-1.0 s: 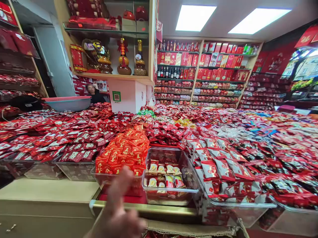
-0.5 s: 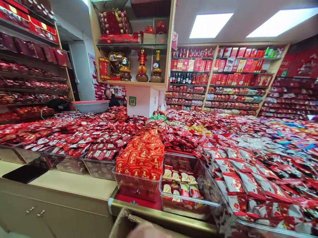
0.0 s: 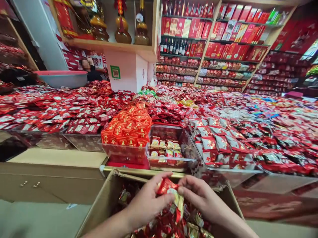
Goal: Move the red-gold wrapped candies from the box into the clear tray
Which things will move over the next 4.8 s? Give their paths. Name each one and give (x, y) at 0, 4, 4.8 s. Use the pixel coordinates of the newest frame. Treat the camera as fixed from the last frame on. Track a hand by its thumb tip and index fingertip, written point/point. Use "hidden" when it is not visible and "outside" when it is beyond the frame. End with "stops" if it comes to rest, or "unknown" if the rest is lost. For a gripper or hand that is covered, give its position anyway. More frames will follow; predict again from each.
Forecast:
right hand: (177, 189)/(179, 195) (164, 158)/(165, 157) (170, 220)/(164, 223)

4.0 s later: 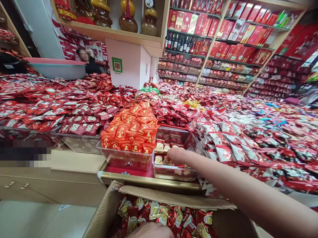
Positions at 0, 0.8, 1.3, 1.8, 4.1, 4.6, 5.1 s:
red-gold wrapped candy: hidden hidden hidden (180, 219) (176, 189) (175, 160) hidden
right hand: (170, 164)/(171, 162) (178, 236)/outside (171, 230)/(169, 233) (183, 224)/(182, 209) unknown

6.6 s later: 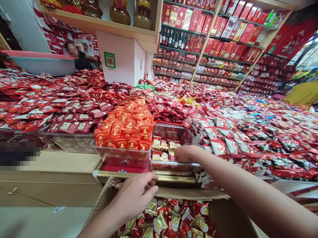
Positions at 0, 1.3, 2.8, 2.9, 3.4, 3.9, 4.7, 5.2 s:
red-gold wrapped candy: hidden hidden hidden hidden hidden hidden (194, 185) (182, 197)
red-gold wrapped candy: hidden hidden hidden hidden hidden hidden (166, 206) (174, 216)
left hand: (156, 186)/(160, 183) (156, 189)/(159, 183) (157, 187)/(159, 183) (157, 187)/(159, 182) (157, 186)/(160, 184) outside/(186, 192) (162, 196)/(168, 185) (181, 205)/(178, 220)
right hand: (183, 163)/(182, 165) (180, 160)/(163, 156) (181, 153)/(179, 155) (184, 161)/(179, 162) unknown

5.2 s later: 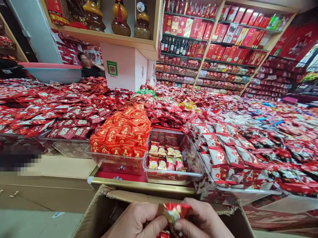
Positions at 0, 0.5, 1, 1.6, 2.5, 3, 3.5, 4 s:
red-gold wrapped candy: (173, 212) (162, 146) (154, 160) stops
red-gold wrapped candy: (163, 235) (162, 233) (157, 229) (150, 224) (163, 203) (166, 146) (162, 140) (148, 179)
red-gold wrapped candy: hidden hidden hidden hidden hidden (142, 215) (137, 218) (140, 222)
left hand: (171, 222)/outside (166, 217)/(167, 232) (164, 224)/(167, 232) (156, 202)/(159, 213) (160, 200)/(164, 203) (148, 187)/(151, 186) (145, 187)/(148, 177) (144, 183)/(153, 187)
right hand: (174, 224)/(181, 227) (167, 146)/(167, 144) (154, 155)/(155, 159) (156, 154)/(158, 156) (168, 205)/(168, 203) (170, 151)/(174, 150) (167, 144)/(165, 142) (159, 182)/(161, 186)

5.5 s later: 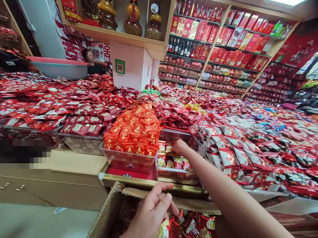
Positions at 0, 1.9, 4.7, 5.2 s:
red-gold wrapped candy: (168, 229) (178, 189) hidden hidden
right hand: (172, 147)/(174, 148) (187, 188)/(186, 194) (175, 165)/(175, 170) unknown

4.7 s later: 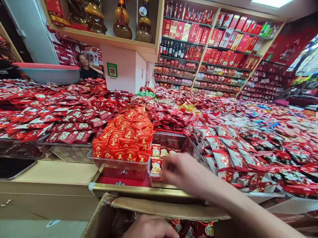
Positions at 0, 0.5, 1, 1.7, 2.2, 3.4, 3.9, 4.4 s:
red-gold wrapped candy: hidden hidden outside (183, 219) (184, 226) hidden hidden hidden
red-gold wrapped candy: hidden hidden outside (165, 220) (164, 229) outside outside (164, 230)

